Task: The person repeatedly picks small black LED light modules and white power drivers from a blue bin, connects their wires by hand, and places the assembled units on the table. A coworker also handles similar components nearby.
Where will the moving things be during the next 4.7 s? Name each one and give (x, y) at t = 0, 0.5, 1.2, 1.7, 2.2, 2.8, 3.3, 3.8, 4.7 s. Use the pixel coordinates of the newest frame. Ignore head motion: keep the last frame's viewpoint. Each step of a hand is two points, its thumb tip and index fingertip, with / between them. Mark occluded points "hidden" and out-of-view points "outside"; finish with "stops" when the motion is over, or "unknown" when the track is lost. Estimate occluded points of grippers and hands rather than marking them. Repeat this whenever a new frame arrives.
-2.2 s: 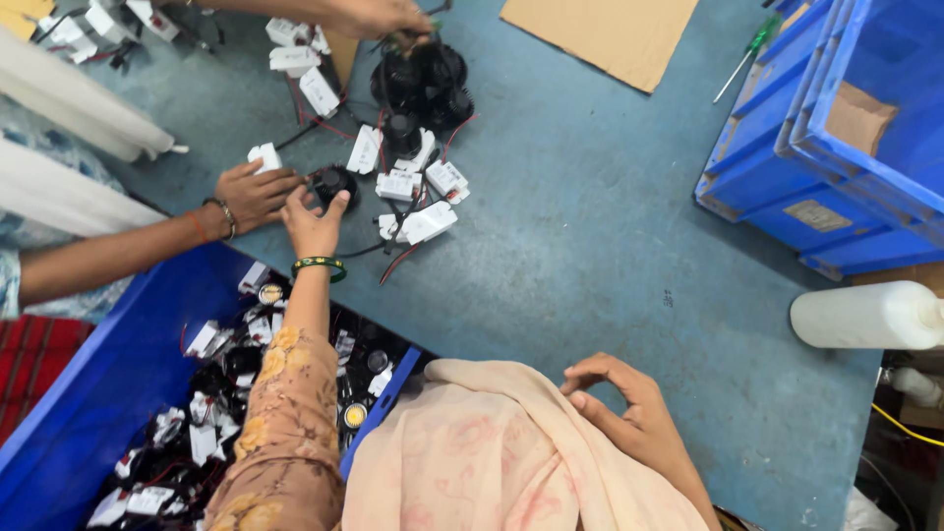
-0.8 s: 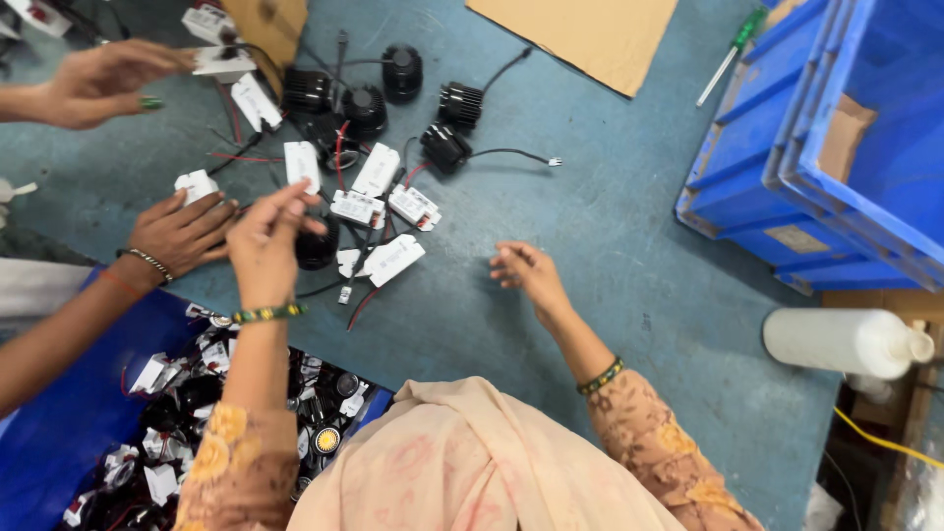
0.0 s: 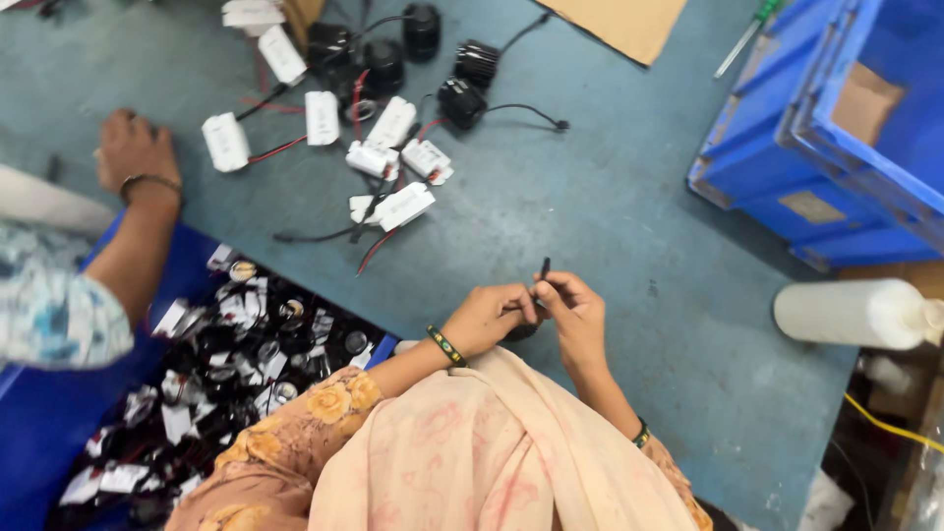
black LED module: (519, 324) (510, 319) (535, 354) (538, 361) stops
white power driver: (372, 159) (372, 159) (479, 249) (481, 345) hidden hidden hidden (507, 368) hidden
left hand: (522, 311)/(525, 310) (344, 235)/(348, 211) (501, 293)/(498, 281) (519, 357)/(524, 340) (522, 358)/(531, 360) (522, 359)/(526, 353) (524, 358)/(525, 355) (521, 360)/(522, 348) (521, 366)/(522, 360)
right hand: (541, 285)/(536, 277) (547, 306)/(540, 311) (603, 339)/(594, 327) (566, 356)/(559, 347) (557, 372)/(551, 361) (551, 376)/(552, 368) (552, 378)/(555, 371) (556, 375)/(561, 366) (545, 383)/(547, 370)

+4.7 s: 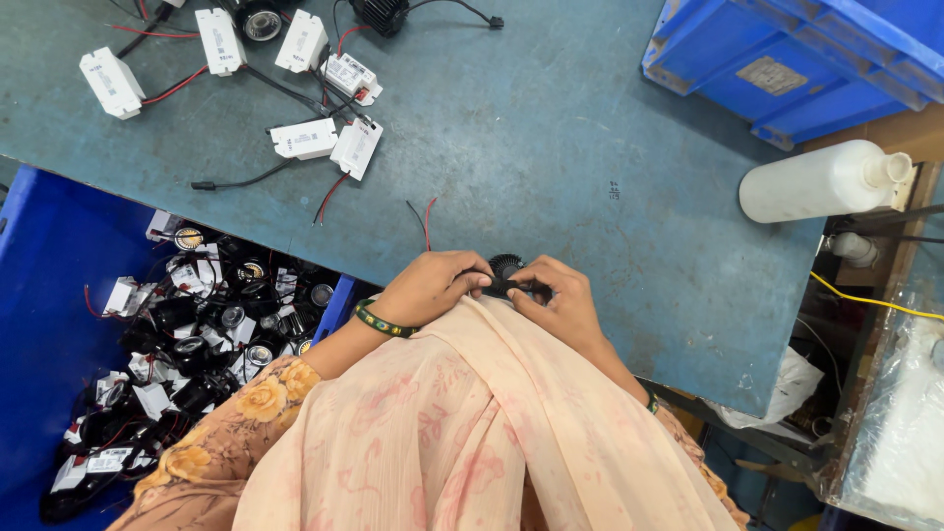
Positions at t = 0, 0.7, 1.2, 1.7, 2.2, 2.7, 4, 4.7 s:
black LED module: (504, 273) (505, 273) (490, 263) (185, 245) hidden hidden hidden hidden
white power driver: hidden hidden (455, 269) (167, 301) (175, 276) hidden hidden hidden
black LED module: (381, 13) (381, 13) (381, 13) (381, 13) (381, 13) (381, 13) (381, 13) (550, 176)
left hand: (485, 279)/(486, 274) (490, 273)/(487, 273) (462, 255)/(458, 247) (143, 266)/(142, 261) (201, 275)/(207, 279) (264, 288)/(258, 288) (320, 181)/(290, 156) (302, 169)/(276, 147)
right hand: (512, 292)/(513, 280) (508, 286)/(508, 278) (535, 263)/(554, 215) (487, 243)/(483, 218) (472, 253)/(465, 229) (476, 262)/(473, 237) outside/(461, 17) (600, 84)/(588, 83)

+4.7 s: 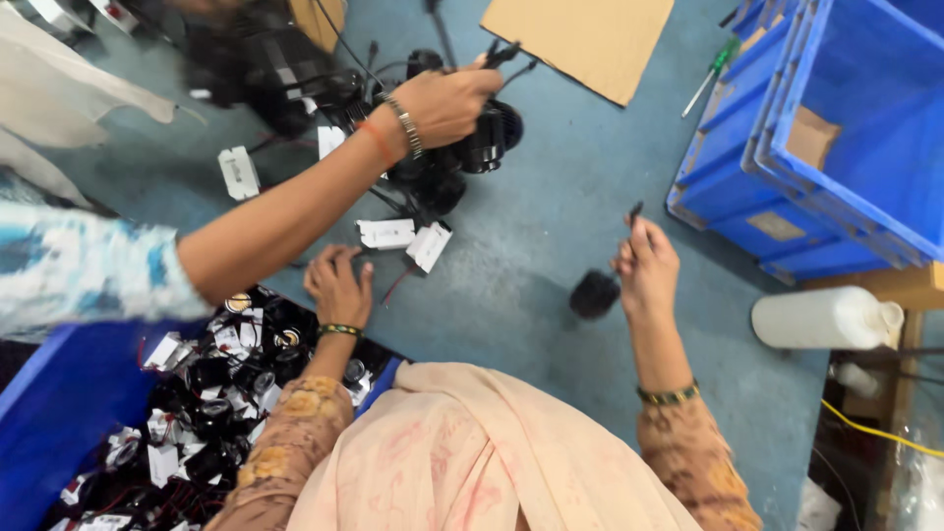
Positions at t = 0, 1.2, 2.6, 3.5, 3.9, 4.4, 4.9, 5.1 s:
black LED module: (593, 294) (558, 377) (554, 378) (569, 380) (569, 384) (568, 376) stops
white power driver: (385, 233) (534, 355) (495, 366) hidden hidden hidden hidden hidden
left hand: (371, 259)/(352, 238) (519, 346)/(519, 335) (521, 362)/(523, 352) (522, 365)/(519, 363) (521, 370)/(516, 367) (530, 360)/(525, 363) (534, 362)/(530, 364) (526, 364)/(523, 362)
right hand: (638, 224)/(626, 220) (551, 350)/(543, 348) (552, 361)/(548, 358) (545, 378)/(543, 372) (539, 380)/(539, 374) (544, 369)/(541, 369) (545, 368)/(541, 369) (555, 362)/(552, 348)

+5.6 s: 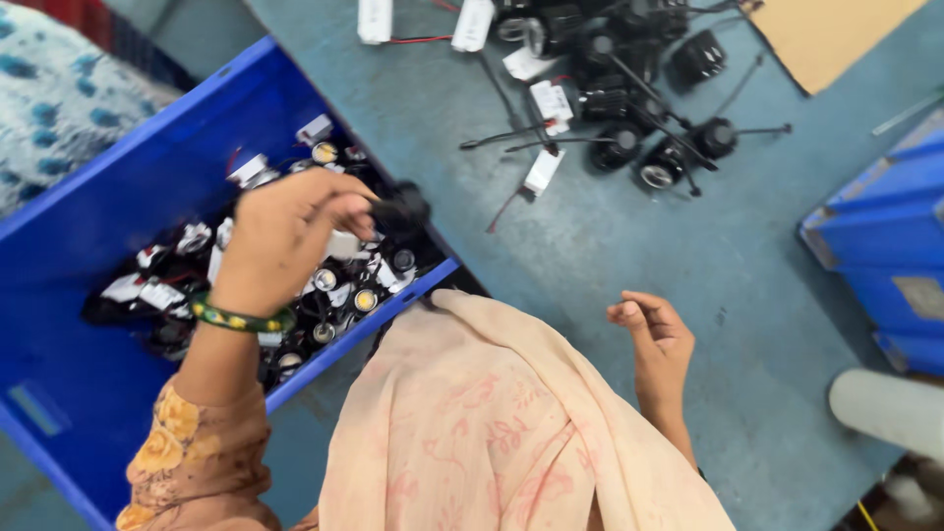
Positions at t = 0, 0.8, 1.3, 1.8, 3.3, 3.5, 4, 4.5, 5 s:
black LED module: (400, 211) (315, 171) hidden hidden hidden hidden hidden hidden hidden
white power driver: (345, 243) (329, 198) hidden hidden hidden hidden hidden hidden hidden
black LED module: (646, 111) (646, 111) (646, 111) (646, 111) (646, 111) (646, 111) (648, 155) (637, 261) (627, 326)
white power driver: (541, 171) (541, 171) (541, 171) (544, 175) (519, 252) (520, 257) (516, 256) (511, 255) (533, 274)
left hand: (357, 199)/(369, 200) (298, 153)/(302, 156) (359, 142)/(348, 135) (549, 194)/(540, 161) (545, 284)/(555, 283) (527, 286)/(536, 283) (532, 290)/(541, 286) (541, 281)/(550, 278) (565, 293)/(573, 295)
right hand: (628, 304)/(624, 295) (600, 318)/(598, 308) (580, 313)/(579, 303) (577, 337)/(577, 327) (640, 253)/(652, 241) (659, 201)/(691, 172) (652, 257)/(655, 256) (690, 343)/(692, 342) (616, 327)/(617, 319)

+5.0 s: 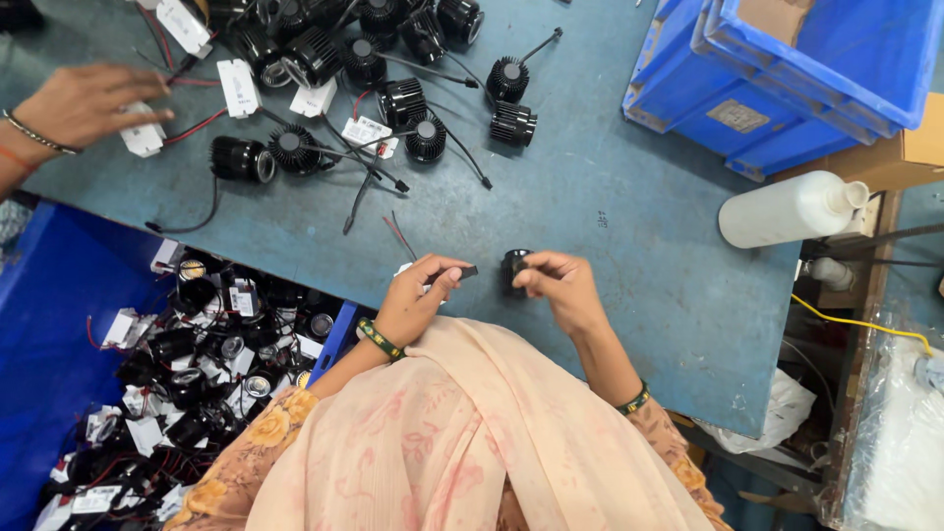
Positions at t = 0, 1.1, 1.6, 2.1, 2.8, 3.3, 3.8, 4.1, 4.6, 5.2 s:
black LED module: (518, 270) (513, 267) (515, 268) (516, 267) (516, 266) (519, 266) (421, 282) (205, 309) hidden hidden
white power driver: (409, 274) hidden hidden hidden hidden (416, 288) (396, 315) (172, 371) (189, 290) hidden
left hand: (458, 272)/(469, 269) (476, 302)/(466, 301) (480, 308)/(466, 307) (479, 313)/(465, 311) (478, 312)/(462, 309) (492, 314)/(475, 309) (392, 288)/(385, 308) (169, 294)/(198, 320) (144, 258)/(171, 255) (220, 207)/(211, 197)
right hand: (526, 273)/(523, 265) (506, 300)/(502, 296) (506, 310)/(503, 308) (504, 309)/(503, 304) (499, 309)/(503, 303) (510, 307)/(508, 306) (527, 262)/(523, 232) (507, 261)/(499, 238) (491, 277)/(484, 258) (478, 299)/(474, 281)

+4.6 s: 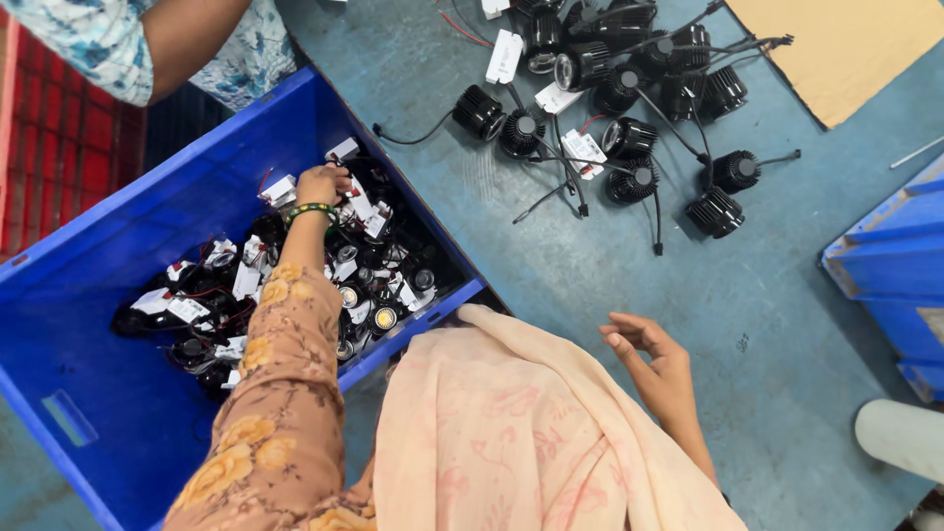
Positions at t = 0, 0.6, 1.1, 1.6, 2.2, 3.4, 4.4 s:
black LED module: (519, 134) (519, 134) (519, 134) (525, 165) (524, 182) (519, 184) (573, 277)
white power driver: (558, 96) (558, 96) (558, 96) (560, 136) (565, 166) (606, 268) (656, 372)
white power driver with red label: (583, 153) (583, 153) (583, 153) (583, 153) (583, 153) (639, 269) (689, 319)
left hand: (339, 152)/(356, 160) (430, 149)/(428, 137) (551, 204)/(552, 201) (546, 245)/(551, 241) (535, 261)/(540, 255) (541, 251)/(544, 245) (588, 305)/(591, 304)
right hand: (612, 339)/(613, 317) (588, 349)/(591, 331) (590, 362)/(593, 346) (586, 344)/(590, 325) (561, 225)/(549, 229) (637, 315)/(628, 315) (658, 349)/(654, 334)

